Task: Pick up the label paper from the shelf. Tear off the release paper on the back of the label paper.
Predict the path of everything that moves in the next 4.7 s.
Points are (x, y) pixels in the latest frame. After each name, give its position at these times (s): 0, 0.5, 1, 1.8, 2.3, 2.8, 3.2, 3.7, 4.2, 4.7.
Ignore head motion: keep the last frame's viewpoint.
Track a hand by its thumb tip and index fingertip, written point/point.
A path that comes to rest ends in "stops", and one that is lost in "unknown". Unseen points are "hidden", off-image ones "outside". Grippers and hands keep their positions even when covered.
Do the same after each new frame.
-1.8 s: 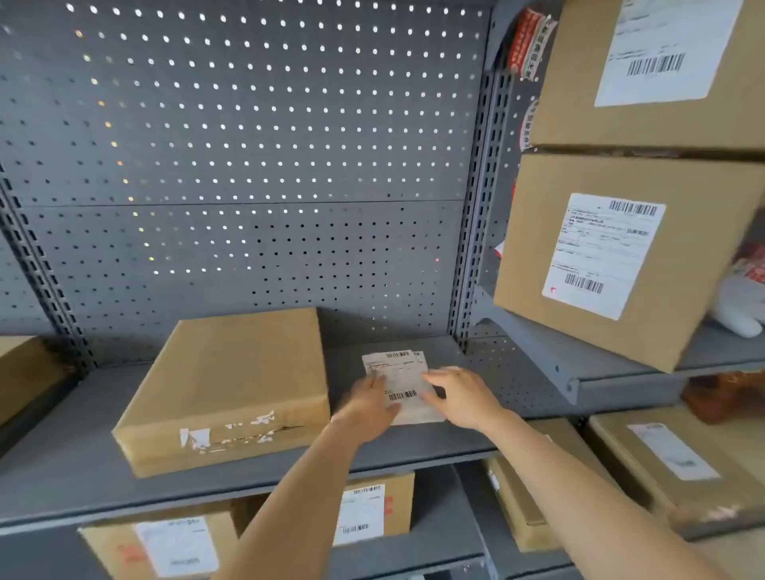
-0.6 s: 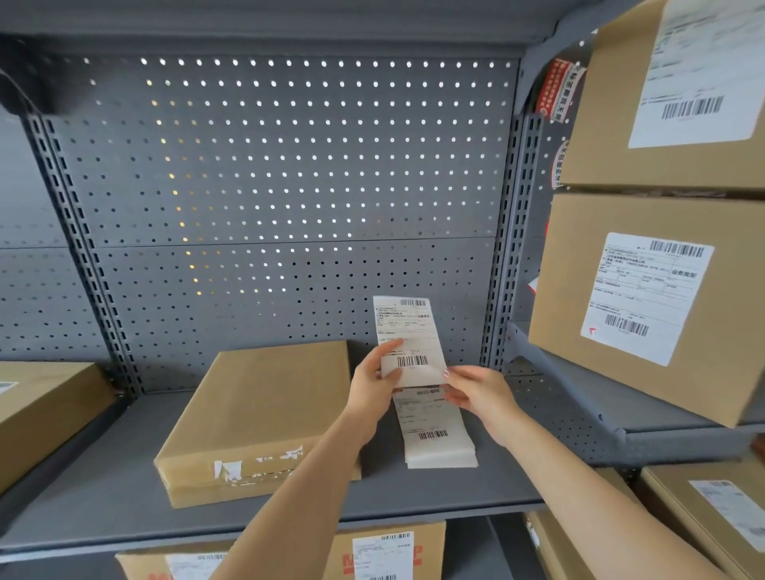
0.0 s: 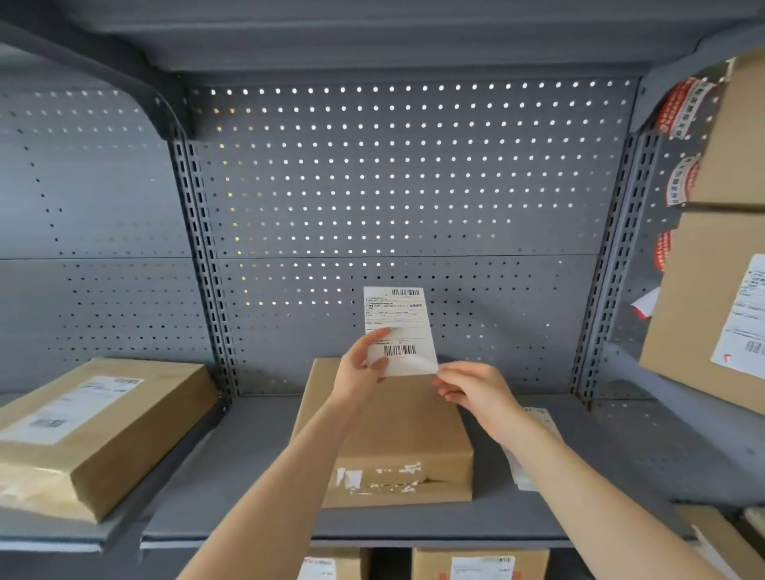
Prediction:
white printed shipping label: (399, 330) (368, 351) (401, 376) (393, 386) (392, 387) (392, 390) (392, 390) (391, 381) (394, 365) (378, 365)
left hand: (383, 364)/(390, 331) (355, 379)/(358, 346) (405, 380)/(403, 377) (399, 377)/(405, 387) (400, 375)/(407, 386) (402, 376)/(409, 383) (401, 378)/(404, 383) (396, 370)/(403, 376) (360, 359)/(367, 359) (333, 360)/(341, 360)
right hand: (438, 374)/(433, 372) (404, 390)/(401, 385) (406, 383)/(399, 381) (406, 380)/(400, 383) (406, 379)/(400, 379) (407, 380)/(403, 383) (406, 380)/(403, 386) (398, 371)/(399, 382) (426, 375)/(423, 380) (455, 372)/(450, 370)

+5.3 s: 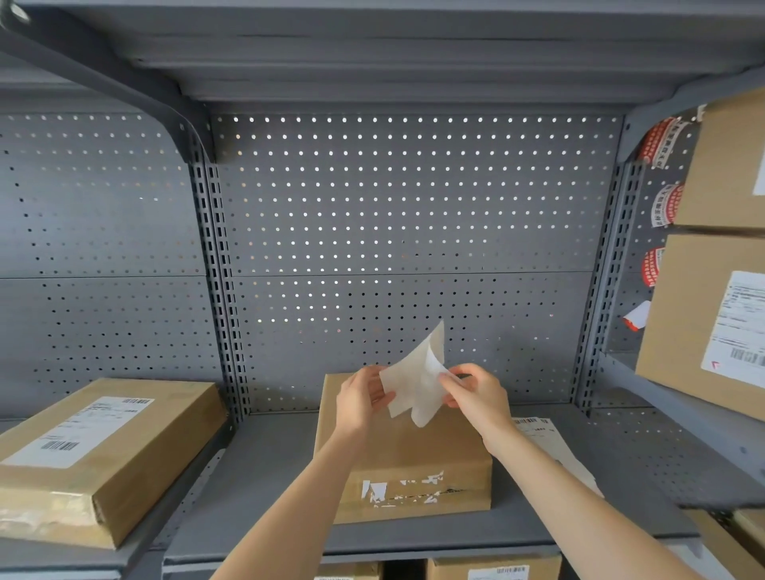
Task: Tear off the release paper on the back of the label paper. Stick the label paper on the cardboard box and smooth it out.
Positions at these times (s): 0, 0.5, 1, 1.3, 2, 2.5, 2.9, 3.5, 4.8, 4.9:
white printed shipping label: (406, 375) (396, 391) (392, 382) (381, 381) (372, 377) (457, 367) (468, 370) (469, 370) (409, 367) (404, 362)
translucent white release paper: (430, 385) (439, 388) (452, 383) (461, 381) (492, 395) (538, 410) (518, 444) (512, 450) (495, 460) (494, 461)
left hand: (375, 373)/(386, 374) (388, 372)/(383, 383) (373, 368)/(368, 386) (355, 371)/(352, 386) (336, 373)/(338, 388) (423, 362)/(419, 374) (437, 364)/(432, 378) (441, 364)/(434, 373) (427, 407)/(397, 394) (396, 369)/(376, 375)
right hand: (442, 377)/(446, 374) (444, 375)/(447, 383) (469, 370)/(475, 384) (491, 373)/(495, 388) (510, 381)/(508, 378) (548, 401)/(545, 395) (510, 413)/(513, 410) (515, 415)/(517, 417) (411, 358)/(407, 358) (415, 353)/(413, 358)

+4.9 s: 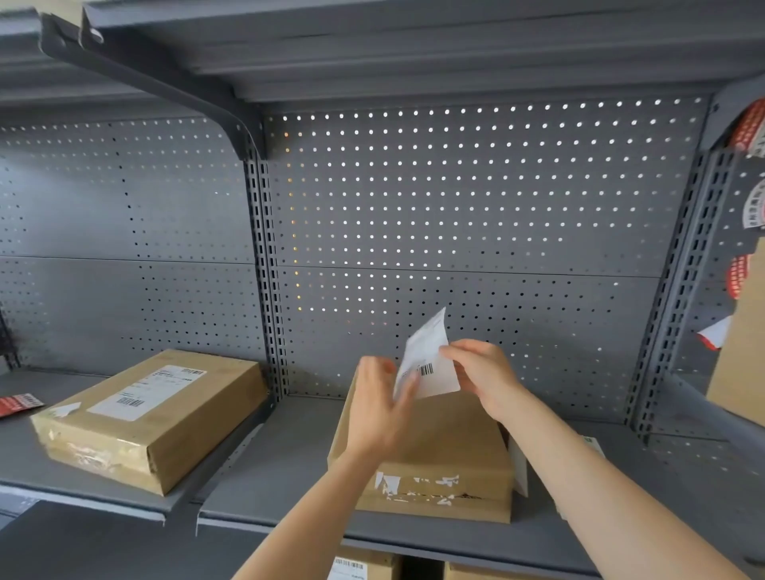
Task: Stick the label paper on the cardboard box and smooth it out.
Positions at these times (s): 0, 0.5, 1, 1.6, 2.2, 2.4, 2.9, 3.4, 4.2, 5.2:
white printed shipping label: (427, 360) (422, 369) (422, 388) (420, 389) (420, 391) (419, 392) (418, 391) (417, 397) (418, 403) (418, 406)
left hand: (415, 366)/(397, 370) (402, 387)/(398, 383) (408, 420)/(400, 391) (406, 424)/(399, 392) (408, 424)/(396, 384) (409, 420)/(397, 382) (403, 412)/(393, 375) (402, 409)/(392, 370) (400, 387)/(397, 368) (396, 373)/(406, 370)
right hand: (440, 351)/(438, 356) (446, 377)/(446, 376) (434, 424)/(447, 398) (431, 429)/(447, 403) (430, 426)/(444, 375) (427, 421)/(445, 376) (428, 414)/(445, 363) (424, 408)/(440, 357) (429, 382)/(433, 358) (432, 378)/(422, 365)

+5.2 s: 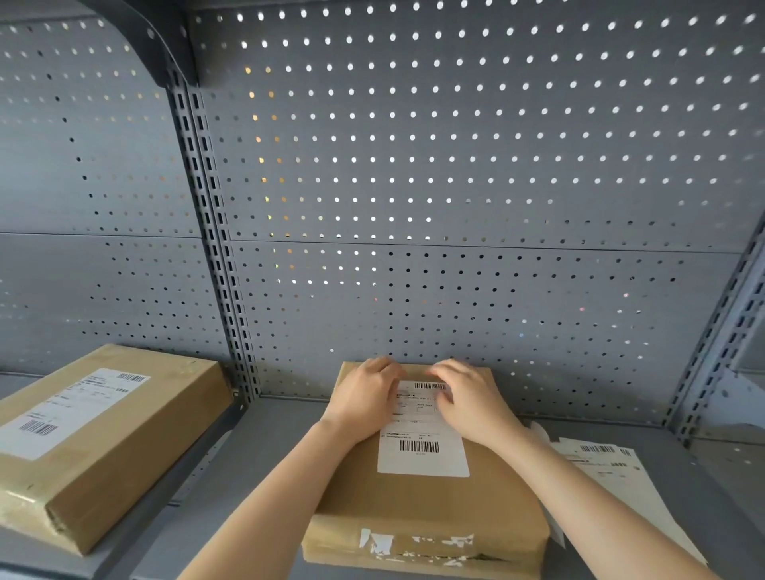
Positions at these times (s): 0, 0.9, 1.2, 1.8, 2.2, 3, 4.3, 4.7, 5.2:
left hand: (390, 377)/(403, 371) (398, 410)/(399, 378) (401, 419)/(401, 385) (410, 442)/(409, 402) (408, 459)/(406, 415) (377, 448)/(377, 406) (381, 432)/(376, 393) (372, 431)/(376, 392) (372, 433)/(375, 394)
right hand: (437, 383)/(424, 365) (420, 404)/(430, 369) (419, 423)/(419, 385) (425, 448)/(427, 403) (435, 458)/(436, 413) (441, 475)/(434, 425) (400, 407)/(398, 373) (392, 443)/(386, 398) (393, 480)/(387, 426)

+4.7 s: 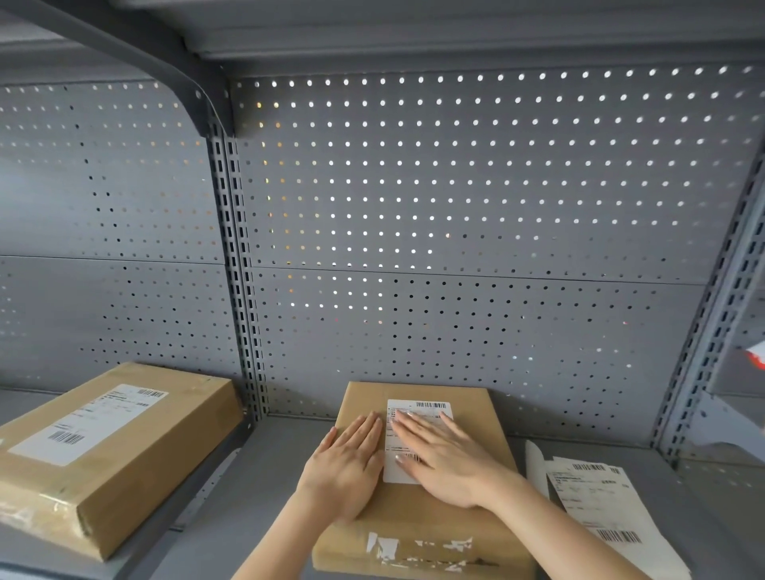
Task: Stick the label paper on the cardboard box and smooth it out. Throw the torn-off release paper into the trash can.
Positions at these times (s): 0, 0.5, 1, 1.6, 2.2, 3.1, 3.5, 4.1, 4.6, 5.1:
translucent white release paper: (535, 469) (535, 469) (535, 469) (535, 469) (535, 469) (550, 500) (555, 499) (576, 465) (504, 421) (222, 536)
left hand: (378, 444)/(381, 408) (378, 446)/(380, 410) (378, 447)/(380, 411) (383, 445)/(388, 409) (398, 442)/(398, 408) (537, 451)/(526, 413) (502, 439)/(488, 407) (502, 435)/(489, 405) (472, 422)/(443, 364) (193, 518)/(195, 513)
right hand: (397, 454)/(391, 414) (398, 486)/(392, 438) (434, 508)/(407, 475) (468, 482)/(457, 441) (519, 430)/(515, 398) (529, 482)/(544, 458) (544, 484)/(548, 461) (561, 450)/(560, 428) (493, 414)/(487, 387) (242, 507)/(237, 475)

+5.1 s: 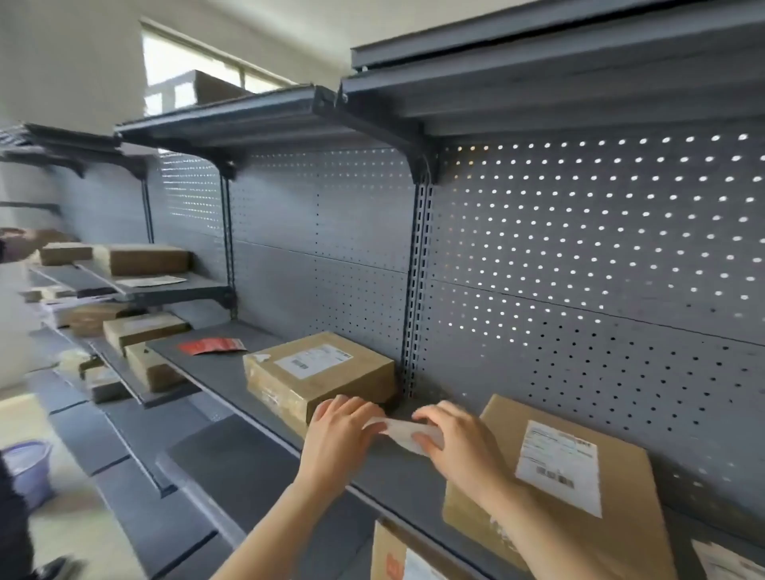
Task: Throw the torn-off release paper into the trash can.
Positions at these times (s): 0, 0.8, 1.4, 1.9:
translucent white release paper: (406, 433) outside outside outside
left hand: (383, 424)/(382, 425) outside outside outside
right hand: (412, 431)/(410, 411) outside outside outside

